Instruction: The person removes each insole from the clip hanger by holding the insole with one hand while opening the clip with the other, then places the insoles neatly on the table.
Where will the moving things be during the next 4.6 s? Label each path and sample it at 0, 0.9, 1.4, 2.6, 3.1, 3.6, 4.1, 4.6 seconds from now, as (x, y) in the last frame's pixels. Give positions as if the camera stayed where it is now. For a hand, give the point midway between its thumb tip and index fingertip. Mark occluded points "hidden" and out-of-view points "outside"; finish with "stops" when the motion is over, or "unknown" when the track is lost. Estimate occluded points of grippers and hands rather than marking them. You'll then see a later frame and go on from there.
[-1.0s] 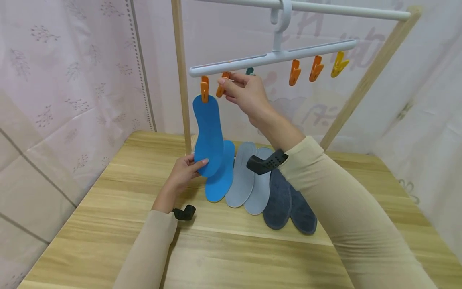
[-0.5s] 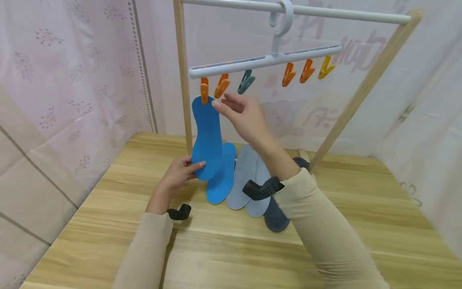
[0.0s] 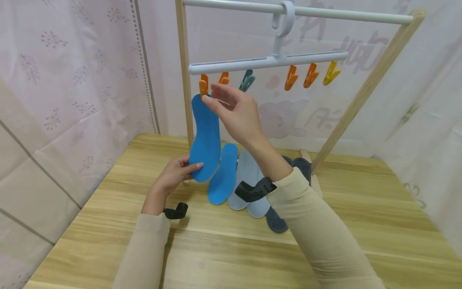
blue insole: (206, 139) (205, 139) (206, 140) (205, 140) (205, 142) (203, 144) (204, 151) (208, 161)
white clip hanger: (274, 60) (284, 62) stops
left hand: (211, 163) (207, 164) (207, 165) (206, 165) (204, 167) (200, 170) (202, 173) (207, 179)
right hand: (217, 94) (222, 85) (218, 83) (214, 79) stops

